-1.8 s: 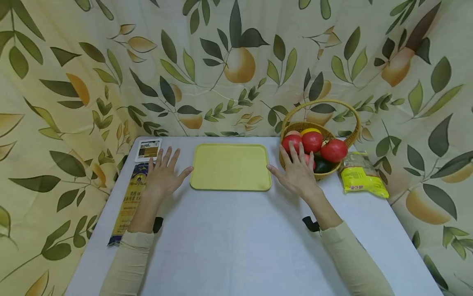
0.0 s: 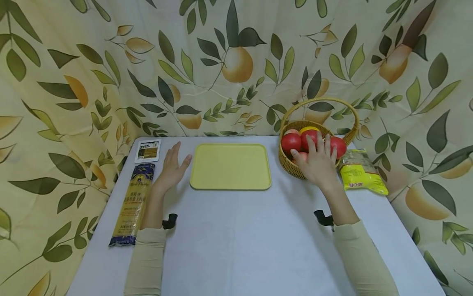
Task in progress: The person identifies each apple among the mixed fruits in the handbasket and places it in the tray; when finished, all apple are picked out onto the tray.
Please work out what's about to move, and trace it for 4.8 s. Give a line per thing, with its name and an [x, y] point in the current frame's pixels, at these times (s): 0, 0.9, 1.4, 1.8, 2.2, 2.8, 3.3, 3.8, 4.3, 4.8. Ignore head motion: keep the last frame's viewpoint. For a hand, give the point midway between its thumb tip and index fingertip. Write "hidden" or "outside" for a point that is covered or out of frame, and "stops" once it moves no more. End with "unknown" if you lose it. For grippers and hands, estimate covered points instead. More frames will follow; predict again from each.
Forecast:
red apple: [338, 147] [338, 147] [331, 149] [330, 148] [331, 150] [334, 151] [332, 149] [313, 140] [293, 134] [278, 134]
left hand: [194, 148] [192, 151] [197, 157] [201, 161] [201, 163] [200, 168] stops
right hand: [309, 143] [349, 135] [346, 136] [344, 137] [348, 138] [358, 141] [354, 140] [335, 133] [315, 126] [298, 125]

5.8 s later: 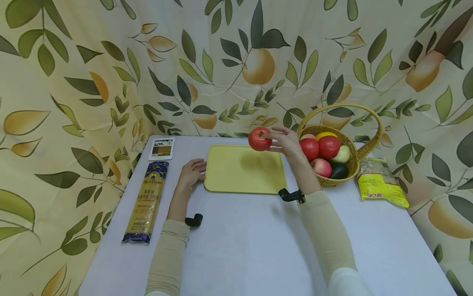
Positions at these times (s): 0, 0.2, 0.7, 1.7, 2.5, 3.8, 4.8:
red apple: [260, 139] [255, 139] [241, 143] [228, 150] stops
right hand: [277, 131] [272, 132] [257, 136] [241, 143] [248, 141] [296, 119] [351, 123]

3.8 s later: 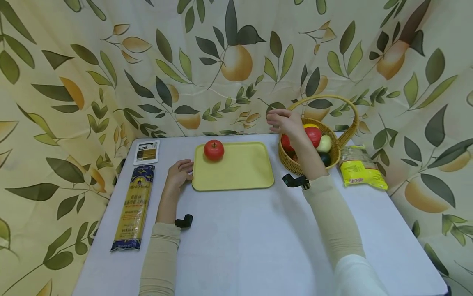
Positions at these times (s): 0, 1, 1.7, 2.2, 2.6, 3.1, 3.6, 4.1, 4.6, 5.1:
red apple: [313, 136] [313, 136] [313, 136] [312, 137] [313, 133] [312, 132] [315, 128] [301, 131] [282, 133] [260, 137]
right hand: [276, 113] [329, 114] [336, 127] [328, 129] [328, 128] [328, 124] [332, 121] [316, 122] [297, 125] [273, 128]

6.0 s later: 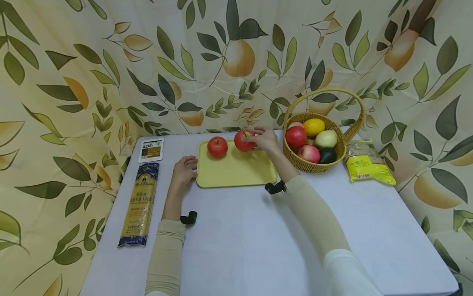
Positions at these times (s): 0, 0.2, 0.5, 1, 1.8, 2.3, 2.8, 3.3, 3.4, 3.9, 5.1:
right hand: [257, 133] [255, 134] [254, 138] [257, 137] [288, 117] [308, 117] [317, 131] [316, 139] [315, 142] [315, 142] [319, 127]

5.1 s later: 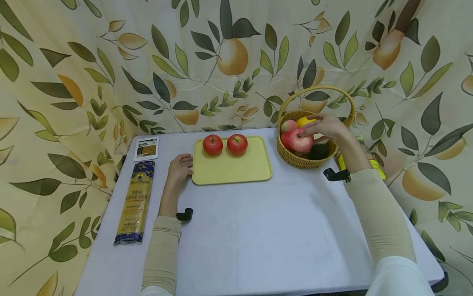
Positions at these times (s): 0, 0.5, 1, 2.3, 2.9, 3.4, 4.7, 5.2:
pink apple: [301, 141] [289, 133] [275, 134] [234, 146] [220, 156] [215, 163] stops
right hand: [311, 124] [301, 120] [287, 120] [245, 133] [232, 144] [227, 151] [233, 143] [261, 130]

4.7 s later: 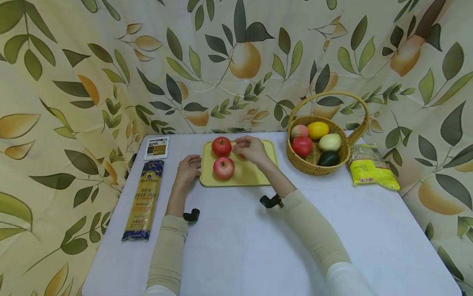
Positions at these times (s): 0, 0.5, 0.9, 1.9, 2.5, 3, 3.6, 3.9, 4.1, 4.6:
right hand: [243, 146] [271, 133] [294, 127] [318, 133] [316, 138] [314, 140] [311, 142] [312, 140] [313, 138] [316, 137]

